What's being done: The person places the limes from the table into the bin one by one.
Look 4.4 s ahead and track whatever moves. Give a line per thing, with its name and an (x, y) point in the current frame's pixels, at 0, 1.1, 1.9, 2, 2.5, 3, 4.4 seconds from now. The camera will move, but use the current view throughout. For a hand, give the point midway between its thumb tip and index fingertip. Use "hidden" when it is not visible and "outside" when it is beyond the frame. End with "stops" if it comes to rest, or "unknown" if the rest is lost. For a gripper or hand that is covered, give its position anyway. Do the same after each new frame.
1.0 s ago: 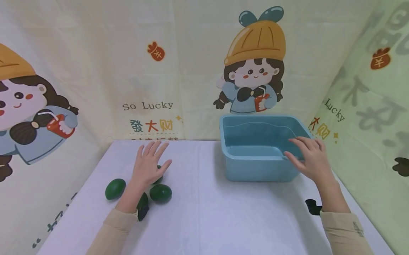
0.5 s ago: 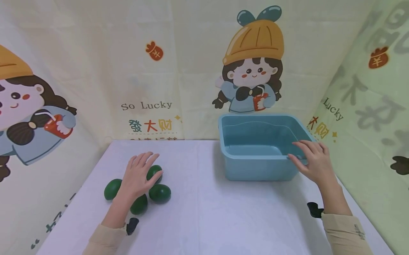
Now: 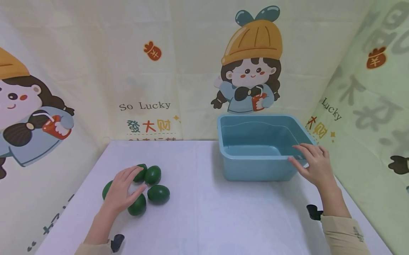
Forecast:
left hand: (142, 178) (131, 198) (132, 205) (132, 206) (133, 205) (137, 205) (140, 208)

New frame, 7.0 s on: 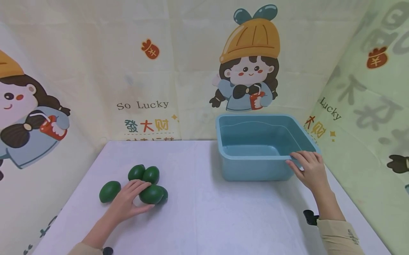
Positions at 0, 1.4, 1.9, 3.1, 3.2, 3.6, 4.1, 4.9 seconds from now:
green lime: (151, 194) (181, 165) (189, 158) (199, 145) (201, 144) (204, 140) (211, 137) (222, 133)
left hand: (150, 197) (182, 167) (189, 161) (199, 146) (200, 146) (204, 142) (212, 139) (223, 135)

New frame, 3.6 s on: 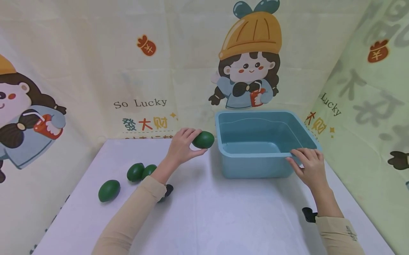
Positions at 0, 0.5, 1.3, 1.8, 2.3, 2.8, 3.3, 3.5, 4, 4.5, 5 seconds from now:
green lime: (203, 140) (211, 137) (222, 134) (231, 134) (239, 135) (245, 135) (247, 133) (248, 133) (249, 132) (248, 133) (247, 135)
left hand: (203, 141) (211, 138) (222, 134) (231, 135) (240, 136) (246, 136) (249, 133) stops

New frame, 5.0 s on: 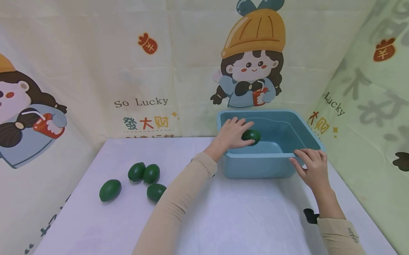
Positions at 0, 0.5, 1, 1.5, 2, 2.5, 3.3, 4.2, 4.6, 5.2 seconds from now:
green lime: (251, 137) (262, 143) stops
left hand: (255, 133) (254, 132) (253, 133) (250, 135) (245, 139) (239, 143) (225, 149) (212, 158) (205, 164) (191, 168)

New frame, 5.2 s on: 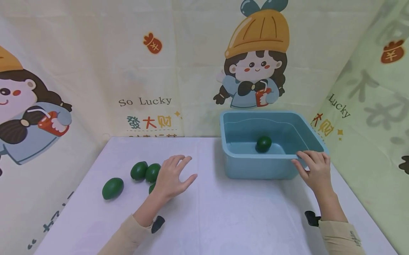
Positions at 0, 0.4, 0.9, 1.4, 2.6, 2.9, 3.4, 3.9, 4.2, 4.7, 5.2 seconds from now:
left hand: (193, 168) (183, 171) (175, 174) (166, 177) (156, 187) (156, 190) (156, 193) stops

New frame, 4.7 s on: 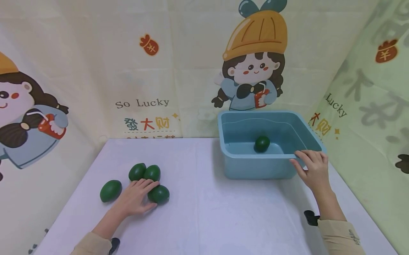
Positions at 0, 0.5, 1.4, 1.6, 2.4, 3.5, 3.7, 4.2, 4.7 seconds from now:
green lime: (158, 194) (159, 194) (158, 194) (158, 194) (160, 194) (167, 191) (169, 190) (174, 187) (179, 182)
left hand: (155, 195) (155, 196) (155, 197) (155, 197) (157, 197) (164, 193) (166, 193) (172, 190) (177, 185)

